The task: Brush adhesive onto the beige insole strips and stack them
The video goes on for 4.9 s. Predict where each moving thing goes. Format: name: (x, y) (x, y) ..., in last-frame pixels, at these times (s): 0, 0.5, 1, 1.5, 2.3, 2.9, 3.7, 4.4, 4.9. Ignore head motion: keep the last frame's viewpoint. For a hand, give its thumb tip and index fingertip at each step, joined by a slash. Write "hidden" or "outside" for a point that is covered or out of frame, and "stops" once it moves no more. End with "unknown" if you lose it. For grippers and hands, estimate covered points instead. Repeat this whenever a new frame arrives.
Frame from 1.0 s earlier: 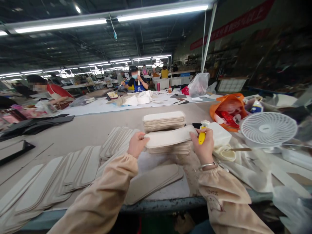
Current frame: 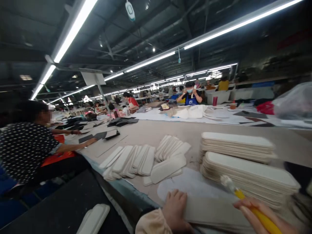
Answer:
yellow-handled glue brush: (287, 207) (253, 221) (216, 205) (211, 204) (268, 215) (220, 211) hidden outside outside
left hand: outside/(188, 193) outside/(191, 194) (189, 224)/(185, 195) (189, 224)/(186, 197) (189, 220)/(186, 198) (189, 222)/(186, 198) (189, 217)/(184, 195) (189, 212)/(185, 195) (189, 212)/(185, 195)

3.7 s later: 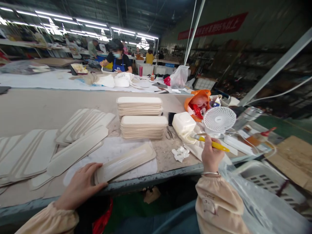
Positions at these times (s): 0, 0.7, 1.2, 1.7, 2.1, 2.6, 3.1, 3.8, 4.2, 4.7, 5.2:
yellow-handled glue brush: (211, 142) (200, 139) (207, 141) (166, 151) (121, 162) (134, 154) (158, 144) (145, 149) (147, 148) (125, 164) (152, 146)
right hand: (209, 136)/(206, 139) (198, 134)/(197, 137) (206, 136)/(204, 140) unknown

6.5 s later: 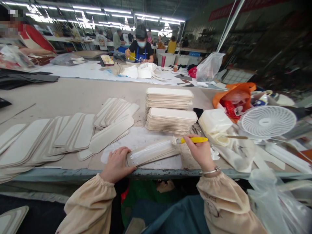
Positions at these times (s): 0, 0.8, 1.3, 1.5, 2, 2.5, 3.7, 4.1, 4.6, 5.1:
yellow-handled glue brush: (191, 140) (180, 144) (178, 145) (188, 143) (191, 142) (192, 140) (181, 142) (176, 141) (173, 142) (193, 142)
white insole strip: (112, 134) (112, 134) (112, 134) (112, 134) (112, 134) (115, 128) (151, 150) (147, 151) (149, 152) (153, 152)
left hand: (134, 166)/(131, 153) (133, 166)/(130, 153) (133, 166)/(130, 152) (133, 166)/(131, 152) (116, 145)/(113, 139) (106, 142)/(103, 140) (131, 146)/(130, 142) (125, 149)/(127, 145) (132, 157)/(132, 151) (131, 156)/(132, 152)
right hand: (185, 136)/(185, 139) (175, 141)/(175, 143) (174, 142)/(174, 143) (180, 141)/(180, 143) (188, 138)/(186, 139) (189, 136)/(187, 138) (169, 144)/(177, 141) (165, 144)/(171, 142) (166, 145)/(168, 143) (183, 143)/(187, 142)

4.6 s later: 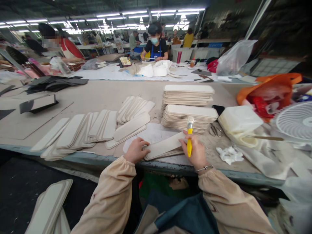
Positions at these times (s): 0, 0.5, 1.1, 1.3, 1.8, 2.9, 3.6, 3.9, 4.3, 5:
yellow-handled glue brush: (190, 138) (211, 140) (198, 143) (200, 143) (213, 136) (199, 120) (207, 119) (207, 119) (208, 120) (211, 121)
beige insole backing strip: (168, 151) (168, 151) (168, 149) (168, 149) (174, 144) (181, 150) (187, 147) (186, 149) stops
white insole strip: (166, 146) (170, 146) (171, 146) (171, 146) (177, 140) (183, 146) (188, 144) (188, 147) stops
left hand: (148, 150)/(149, 145) (148, 149)/(148, 145) (148, 149)/(148, 146) (149, 150)/(148, 147) (153, 152)/(152, 146) (182, 155)/(185, 160) (186, 168)/(190, 165) (186, 168)/(190, 168) (186, 169)/(191, 170) (185, 169)/(189, 168)
right hand: (182, 141)/(184, 139) (200, 140)/(204, 139) (191, 144)/(193, 141) (190, 143)/(195, 140) (198, 137)/(209, 136) (186, 121)/(196, 120) (192, 120)/(204, 118) (194, 120)/(204, 118) (195, 120)/(205, 119) (197, 120)/(207, 119)

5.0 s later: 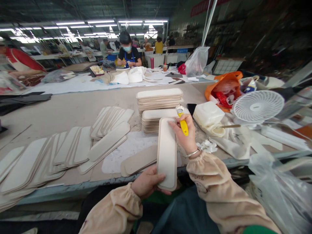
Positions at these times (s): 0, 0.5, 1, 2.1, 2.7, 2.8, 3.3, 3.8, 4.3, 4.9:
yellow-handled glue brush: (183, 122) (196, 114) (198, 107) (161, 145) (141, 155) (144, 153) (175, 138) (154, 163) (159, 146) (165, 144)
beige insole backing strip: (167, 155) (166, 142) (167, 111) (165, 114) stops
white insole strip: (167, 153) (166, 141) (167, 110) (165, 113) stops
left hand: (168, 175)/(173, 171) (157, 158)/(156, 153) (147, 108)/(142, 104) (135, 177)/(130, 154) (135, 173)/(131, 158) (135, 172)/(131, 158) (135, 171)/(131, 157) (135, 170)/(131, 153) (136, 172)/(132, 150) (137, 172)/(133, 149)
right hand: (171, 123)/(180, 121) (182, 115)/(192, 113) (188, 107)/(195, 105) (157, 142)/(156, 146) (137, 153)/(140, 159) (140, 151)/(142, 158) (170, 137)/(169, 142) (153, 162)/(154, 163) (153, 144)/(153, 148) (160, 144)/(161, 150)

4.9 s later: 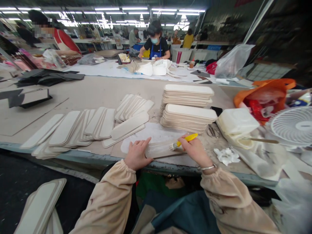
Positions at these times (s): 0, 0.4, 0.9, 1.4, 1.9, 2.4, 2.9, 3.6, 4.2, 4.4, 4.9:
yellow-handled glue brush: (185, 140) (164, 145) (177, 140) (198, 136) (164, 162) (172, 152) (189, 146) (183, 149) (175, 144) (182, 141) (204, 137)
right hand: (180, 139)/(180, 145) (161, 142)/(160, 147) (173, 138)/(173, 144) (194, 134)/(193, 141) (163, 159)/(163, 159) (173, 152)/(172, 153) (186, 146)/(186, 148) (181, 146)/(180, 150) (171, 142)/(171, 148) (175, 140)/(175, 144) (199, 134)/(197, 139)

